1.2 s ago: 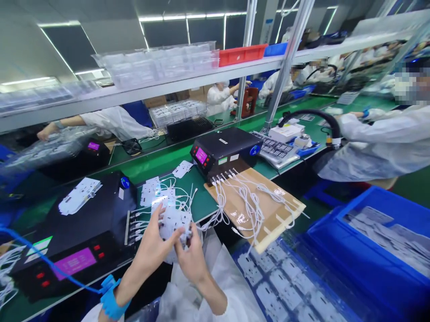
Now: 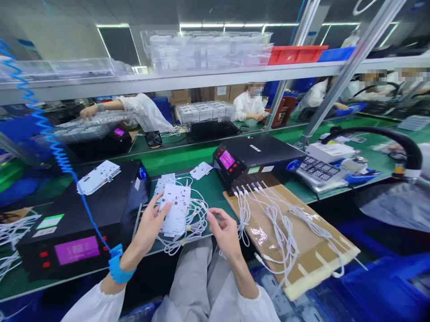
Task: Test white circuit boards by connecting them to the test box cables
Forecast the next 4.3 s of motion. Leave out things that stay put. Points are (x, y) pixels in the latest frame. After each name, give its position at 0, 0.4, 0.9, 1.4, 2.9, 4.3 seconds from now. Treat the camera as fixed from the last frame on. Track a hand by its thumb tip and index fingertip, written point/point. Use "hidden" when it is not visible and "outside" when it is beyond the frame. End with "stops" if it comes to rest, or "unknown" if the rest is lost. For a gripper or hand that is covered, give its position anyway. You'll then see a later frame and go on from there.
white circuit board: hidden hidden hidden hidden (199, 221) (210, 210)
white circuit board: (175, 209) (180, 212) (179, 214) (181, 218) (194, 236) (205, 216)
white test cable: (207, 211) (206, 218) (204, 221) (206, 225) (204, 224) (221, 210)
left hand: (171, 200)/(163, 191) (178, 202)/(170, 190) (177, 203)/(171, 192) (180, 209)/(177, 196) (197, 223)/(199, 220) (209, 215)/(201, 203)
right hand: (209, 212)/(207, 213) (209, 220)/(206, 220) (209, 224)/(205, 223) (210, 229)/(206, 227) (204, 223)/(200, 222) (220, 204)/(217, 205)

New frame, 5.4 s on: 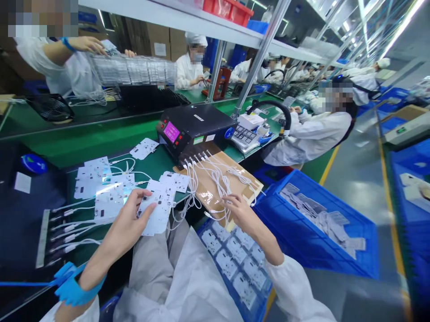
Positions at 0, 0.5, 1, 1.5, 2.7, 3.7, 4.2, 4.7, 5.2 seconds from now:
white circuit board: (156, 207) (176, 199) (180, 199) (180, 200) (178, 201) (190, 213) stops
white test cable: (225, 199) (221, 198) (209, 198) (208, 198) (203, 201) (196, 194) (197, 193) (194, 194) (197, 194)
left hand: (157, 201)/(150, 196) (184, 194)/(174, 187) (184, 188)/(170, 179) (186, 189)/(171, 179) (181, 195)/(170, 183) (196, 202)/(190, 194) (196, 201)/(192, 194) (197, 201)/(198, 191) (204, 202)/(201, 192)
right hand: (233, 209)/(218, 207) (222, 201)/(219, 202) (213, 198)/(209, 195) (212, 199)/(208, 196) (208, 203)/(203, 201) (196, 192)/(192, 193) (198, 191)/(194, 193) (197, 193)/(193, 193) (201, 195)/(197, 194)

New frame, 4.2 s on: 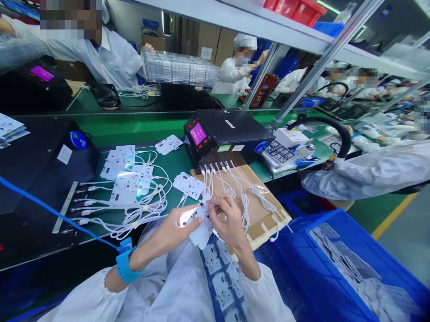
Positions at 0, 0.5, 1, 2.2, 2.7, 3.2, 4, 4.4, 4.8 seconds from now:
white circuit board: (198, 223) (197, 222) (198, 224) (209, 225) stops
white circuit board: (169, 145) (169, 145) (169, 145) (173, 143) (172, 139) (171, 135) (181, 187) (204, 212) (210, 211)
white test cable: (209, 205) (205, 204) (209, 206) (228, 224) (229, 229) (230, 230) (230, 230) (230, 230) hidden
white test cable: hidden hidden hidden hidden hidden hidden (252, 245) (278, 218) (248, 228)
left hand: (206, 216)/(204, 205) (207, 216)/(210, 204) (215, 219)/(214, 205) (175, 146)/(167, 142) unknown
right hand: (211, 205)/(206, 205) (208, 206)/(204, 205) (213, 210)/(209, 207) (238, 231)/(230, 222) (234, 241)/(232, 227) (244, 258)/(235, 243) (253, 247)/(251, 250) (282, 219)/(274, 215) (252, 228)/(245, 229)

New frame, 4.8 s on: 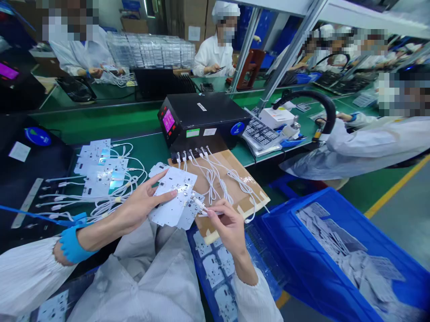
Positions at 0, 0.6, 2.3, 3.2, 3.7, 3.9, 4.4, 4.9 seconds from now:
white circuit board: (173, 197) (173, 199) (147, 212) (171, 210) (176, 211) (178, 211) (181, 204) (183, 203)
white test cable: (207, 210) (206, 211) (218, 214) (189, 203) (191, 205) (192, 205) (192, 205) (216, 203)
left hand: (180, 191)/(166, 170) (180, 193)/(170, 174) (178, 200)/(180, 183) (188, 216)/(187, 206) (191, 217)/(190, 207) (191, 218)/(193, 206) (190, 220)/(195, 202) (209, 205)/(193, 187)
right hand: (209, 210)/(205, 211) (210, 211)/(206, 212) (220, 204)/(222, 206) (188, 206)/(181, 204) (191, 208)/(184, 206) (191, 208)/(184, 206) (190, 209)/(186, 206) (217, 204)/(215, 199)

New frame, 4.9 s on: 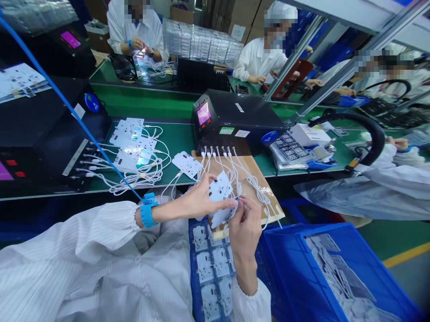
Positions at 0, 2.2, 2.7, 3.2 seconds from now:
white test cable: (237, 202) (221, 228) stops
white test cable: hidden (251, 196) (233, 197) (233, 193)
left hand: (235, 202)/(217, 181) (222, 193)/(216, 168) (222, 193)/(215, 168) (219, 189)/(213, 169)
right hand: (240, 204)/(239, 198) (243, 198)/(247, 195) (228, 199)/(234, 196) (227, 199)/(230, 195)

